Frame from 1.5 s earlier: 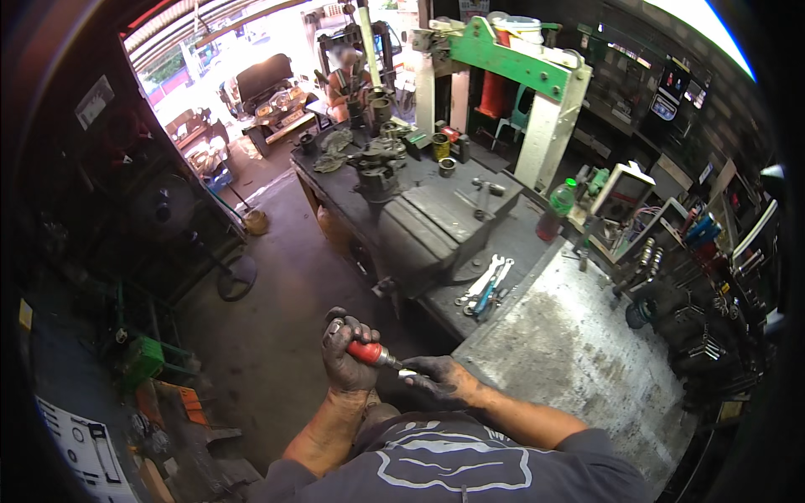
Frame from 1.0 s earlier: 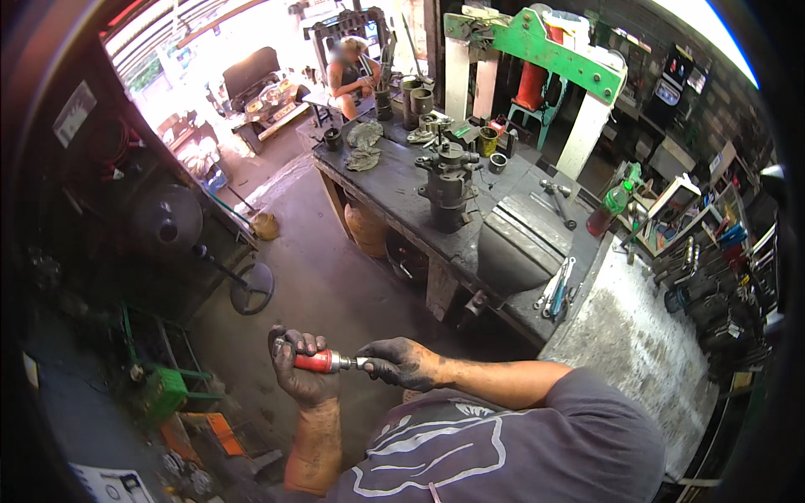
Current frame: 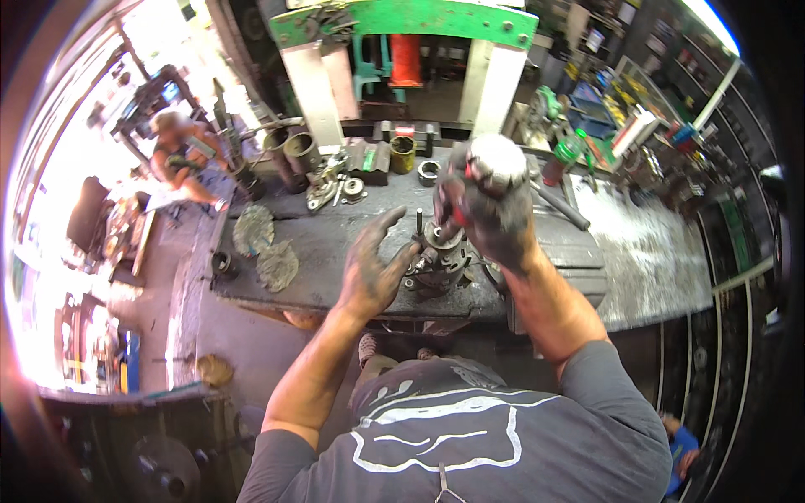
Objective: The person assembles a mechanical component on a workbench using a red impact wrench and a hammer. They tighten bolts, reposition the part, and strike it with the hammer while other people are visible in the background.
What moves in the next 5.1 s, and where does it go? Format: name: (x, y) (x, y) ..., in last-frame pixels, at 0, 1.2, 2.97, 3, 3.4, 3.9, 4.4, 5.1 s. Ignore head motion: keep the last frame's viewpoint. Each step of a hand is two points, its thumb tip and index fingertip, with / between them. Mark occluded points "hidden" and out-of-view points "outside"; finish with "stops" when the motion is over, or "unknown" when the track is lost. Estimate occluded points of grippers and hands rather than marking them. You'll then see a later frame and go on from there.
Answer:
red impact driver: (481, 182) (434, 156) (435, 169) (436, 171) (461, 177) (445, 178) (437, 159) (432, 162)
ball-peen hammer: (556, 201) (556, 201) (573, 83) (577, 66) hidden (537, 114) (524, 117) (502, 100)
left hand: (416, 249)/(399, 211) (441, 287)/(438, 224) (463, 206)/(458, 175) (462, 205)/(459, 171) (475, 210)/(471, 179) (472, 198)/(457, 183) (468, 173)/(448, 142) (461, 167)/(436, 147)
right hand: (440, 192)/(449, 180) (390, 163)/(419, 141) (548, 90)/(536, 85) (552, 63)/(535, 56) (505, 92)/(506, 48) (510, 121)/(518, 110) (506, 141)/(495, 127) (489, 117)/(496, 110)

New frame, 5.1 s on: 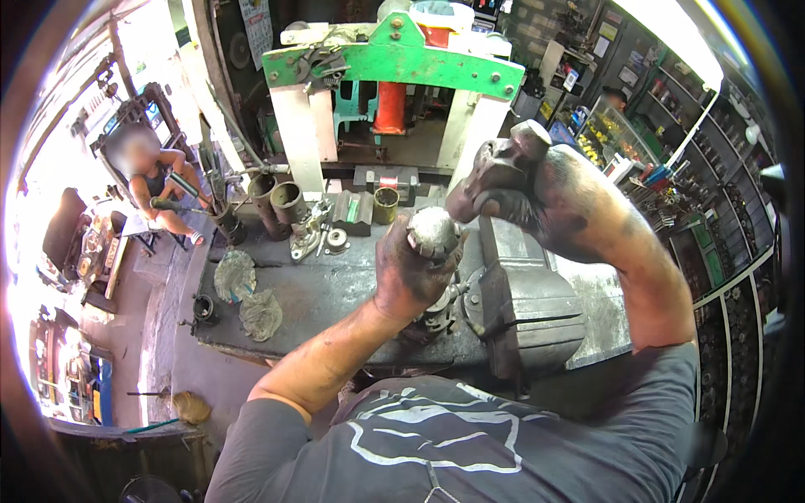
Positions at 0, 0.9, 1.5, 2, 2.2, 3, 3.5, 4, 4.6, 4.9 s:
red impact driver: (431, 235) (459, 217) (460, 254) (441, 235) (430, 247) (448, 238) (433, 241) (438, 243) (454, 228) (453, 227)
ball-peen hammer: (497, 170) hidden hidden (530, 256) stops
metal starter motor assembly: (435, 314) (435, 314) (445, 308) (436, 306) (441, 303) (444, 301) (428, 308) (431, 307) (443, 298) (444, 298)
left hand: (458, 239)/(436, 221) (474, 244)/(452, 210) (433, 329)/(445, 278) (439, 323)/(437, 268) (432, 295)/(434, 274) (423, 287)/(424, 273) (408, 290)/(410, 281) (416, 292)/(416, 276) (427, 286)/(427, 273) (426, 286)/(426, 273)
right hand: (494, 203)/(498, 191) (495, 188)/(479, 153) (446, 234)/(444, 202) (441, 230)/(459, 204) (452, 265)/(428, 227) (461, 228)/(466, 189) (432, 250)/(429, 216) (450, 253)/(426, 214) (483, 233)/(456, 192) (490, 225)/(457, 188)

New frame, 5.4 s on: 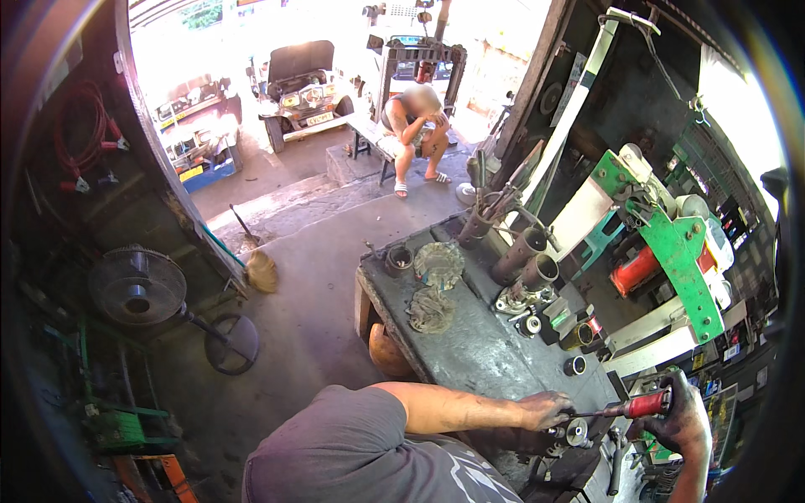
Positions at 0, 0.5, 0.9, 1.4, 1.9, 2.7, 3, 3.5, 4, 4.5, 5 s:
red impact driver: (643, 405) (642, 402) (635, 398) (677, 502) outside (685, 488) outside (628, 484) (630, 438) (614, 441) (644, 414)
metal starter motor assembly: (566, 438) (568, 438) (542, 431) (551, 434) (551, 434) (551, 434) (553, 436) (554, 438) (558, 440) (564, 442) (557, 439)
left hand: (564, 420)/(570, 411) (563, 420)/(569, 412) (556, 418)/(565, 411) (552, 369)/(556, 359) (539, 367)/(541, 358) (596, 421)/(602, 417) (583, 419)/(589, 413) (578, 420)/(586, 418) (582, 425)/(590, 421) stops
right hand: (649, 414)/(666, 390) (647, 403)/(670, 371) (610, 409)/(598, 406) outside/(649, 483) outside (670, 495)/(691, 464) outside/(642, 496) (613, 487)/(636, 475) (607, 456)/(643, 432) (602, 452)/(633, 431) (627, 413)/(646, 399)

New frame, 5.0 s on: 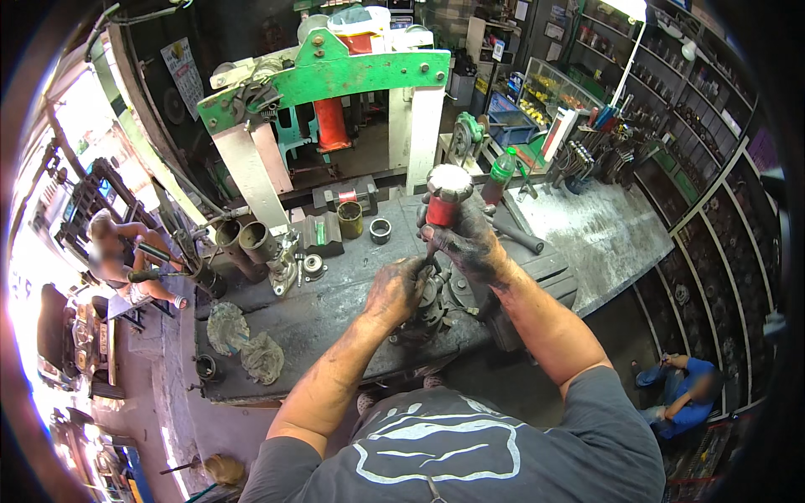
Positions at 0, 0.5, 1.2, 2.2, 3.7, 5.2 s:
red impact driver: (443, 207) (438, 199) (466, 223) (434, 196) (434, 215) (387, 209)
ball-peen hammer: (509, 231) (509, 231) (526, 190) (470, 140) (417, 88) hidden
left hand: (425, 272)/(428, 261) (469, 218)/(460, 171) (493, 247)/(476, 233) (463, 225)/(454, 205) (455, 238)/(444, 210) (424, 220)/(397, 202)
right hand: (425, 232)/(426, 197) (487, 194)/(483, 181) (513, 182)/(507, 188) (465, 173)/(475, 149) (436, 149)/(424, 111) (439, 178)/(452, 160)

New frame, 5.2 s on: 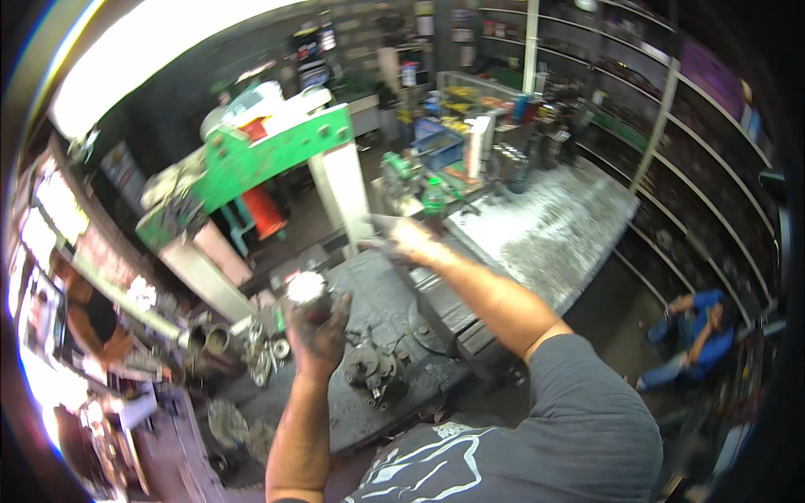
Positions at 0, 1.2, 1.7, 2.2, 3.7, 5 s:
red impact driver: (309, 297) (311, 295) (331, 297) (320, 311) (332, 317) (336, 291)
left hand: (346, 297)/(318, 287) (383, 374)/(344, 338) (390, 354)/(358, 328) (392, 351)/(361, 327) (381, 364)/(351, 343) (360, 338)/(362, 327)
right hand: (357, 245)/(369, 219) (312, 309)/(298, 282) (339, 302)/(320, 269) (334, 319)/(311, 286) (334, 327)/(310, 292) (346, 291)/(322, 262)

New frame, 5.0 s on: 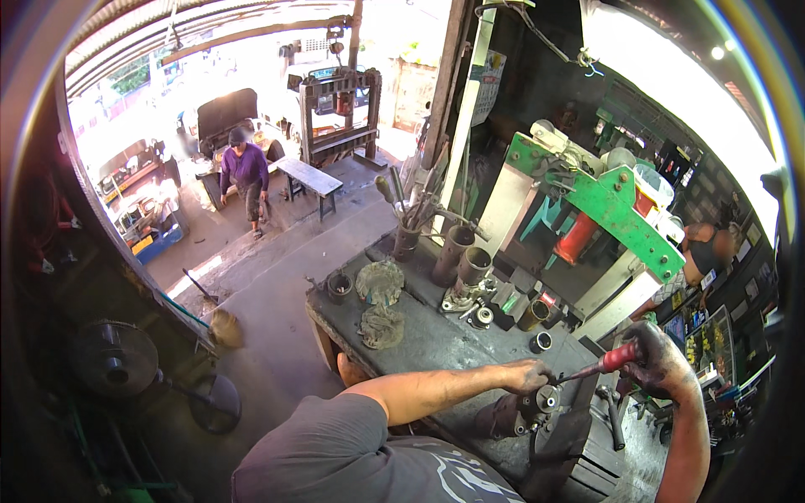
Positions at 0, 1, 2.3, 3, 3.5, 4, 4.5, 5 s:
red impact driver: (618, 358) (649, 358) (625, 410) (613, 398) (608, 398) (581, 423) (596, 423) (648, 428)
left hand: (548, 384)/(550, 381) (542, 376)/(545, 372) (514, 411)/(521, 396) (517, 410)/(529, 394) (542, 418)/(553, 408) stops
right hand: (622, 366)/(632, 338) (640, 367)/(615, 356) (612, 434)/(578, 409) (595, 419)/(575, 407) (583, 394)/(600, 382) (573, 439)/(600, 415) (582, 441)/(613, 418) (621, 430)/(642, 407)

